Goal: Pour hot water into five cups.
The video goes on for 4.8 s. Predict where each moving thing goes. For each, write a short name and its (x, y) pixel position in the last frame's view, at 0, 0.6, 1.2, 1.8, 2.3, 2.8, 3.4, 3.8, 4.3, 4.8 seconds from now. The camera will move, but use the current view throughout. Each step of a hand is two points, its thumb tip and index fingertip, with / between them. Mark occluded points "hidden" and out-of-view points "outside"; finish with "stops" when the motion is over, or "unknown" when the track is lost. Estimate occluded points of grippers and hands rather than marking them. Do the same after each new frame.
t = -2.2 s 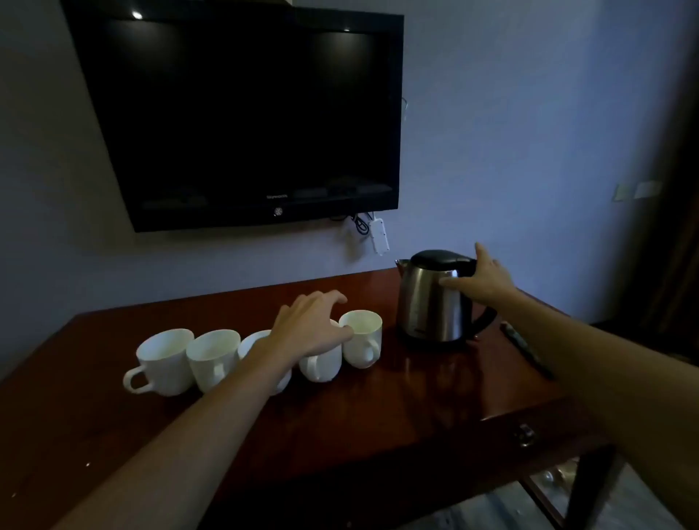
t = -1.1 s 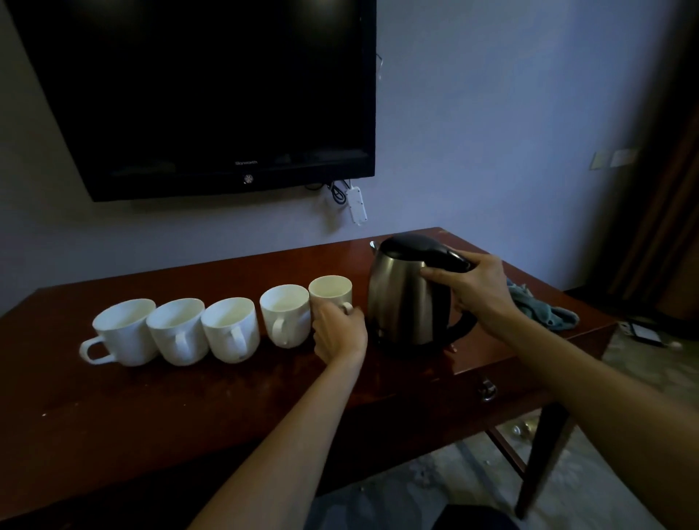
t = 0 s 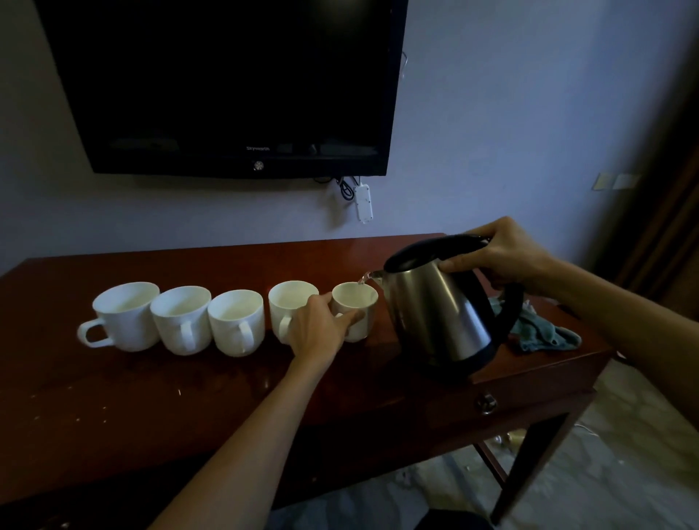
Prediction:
right hand: (443, 265)/(444, 255) (443, 266)/(445, 257) (442, 264)/(441, 253) (442, 264)/(443, 255) (444, 264)/(443, 254) (442, 264)/(440, 254) (441, 263)/(439, 253) (441, 264)/(439, 253) (444, 264)/(433, 234) (441, 264)/(428, 233)

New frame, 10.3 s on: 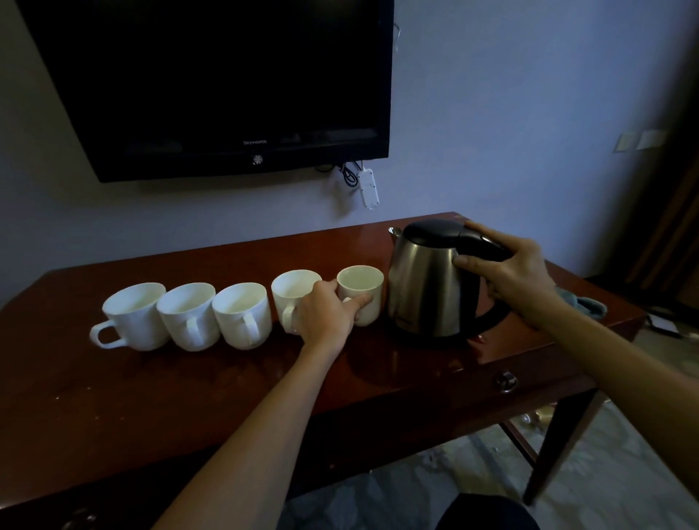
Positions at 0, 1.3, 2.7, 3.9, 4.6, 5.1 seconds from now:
stainless steel kettle with black handle: (437, 281) (433, 281) (396, 323) (392, 326) stops
white ceramic cup: (296, 301) (296, 301) (312, 322) stops
left hand: (369, 289)/(347, 289) (342, 304)/(303, 283) (312, 330)/(282, 314) (310, 335)/(287, 330) stops
right hand: (459, 263)/(467, 224) (444, 259)/(461, 221) (400, 277)/(394, 234) (379, 273)/(366, 244) (376, 272)/(364, 245) (372, 274)/(359, 247)

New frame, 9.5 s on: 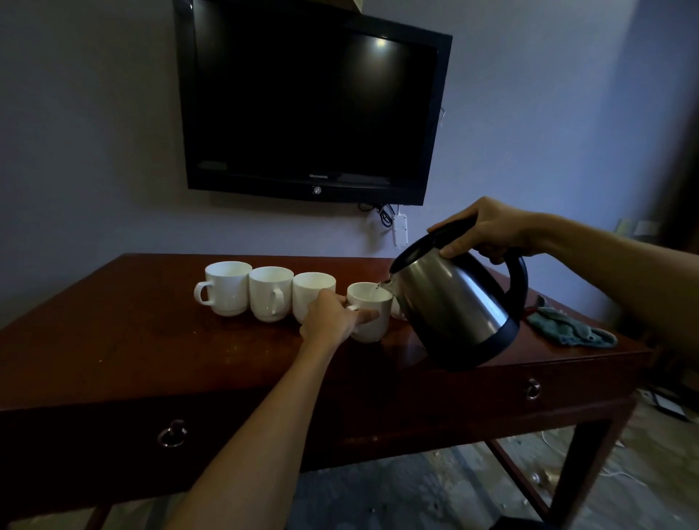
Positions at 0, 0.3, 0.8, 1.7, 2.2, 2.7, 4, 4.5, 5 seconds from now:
left hand: (378, 310)/(353, 303) (378, 309)/(353, 302) (379, 309)/(353, 304) (379, 309)/(354, 307) (378, 309)/(352, 303) (378, 309)/(352, 303) (380, 309)/(355, 305) (378, 308)/(354, 304) (359, 306)/(349, 306)

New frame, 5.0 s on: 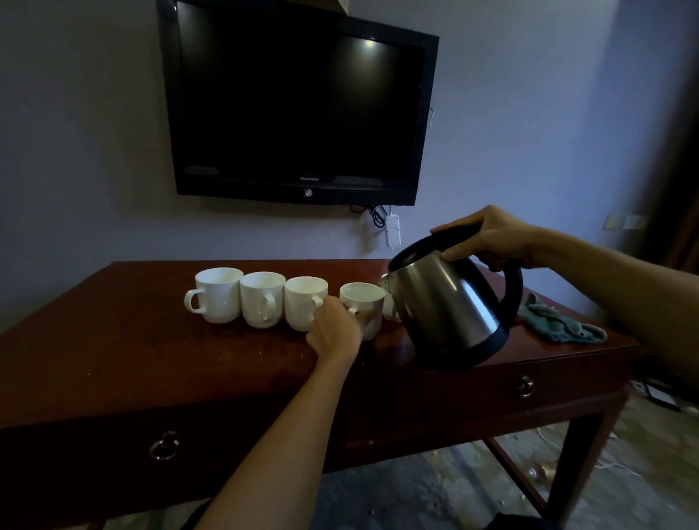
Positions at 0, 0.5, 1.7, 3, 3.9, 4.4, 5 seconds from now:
stainless steel kettle with black handle: (448, 304) (462, 313) (446, 316) (415, 310) stops
white ceramic cup: (363, 310) (361, 297) stops
white ceramic cup: (306, 303) (306, 303) (312, 309) (329, 323) stops
left hand: (352, 310)/(342, 310) (379, 295)/(355, 298) (335, 307)/(302, 303) (332, 324)/(302, 305) stops
right hand: (446, 256)/(433, 235) (485, 278)/(481, 250) (465, 284)/(463, 250) (401, 260)/(387, 245) (400, 259)/(384, 243) (399, 259)/(383, 244) (395, 255)/(380, 241)

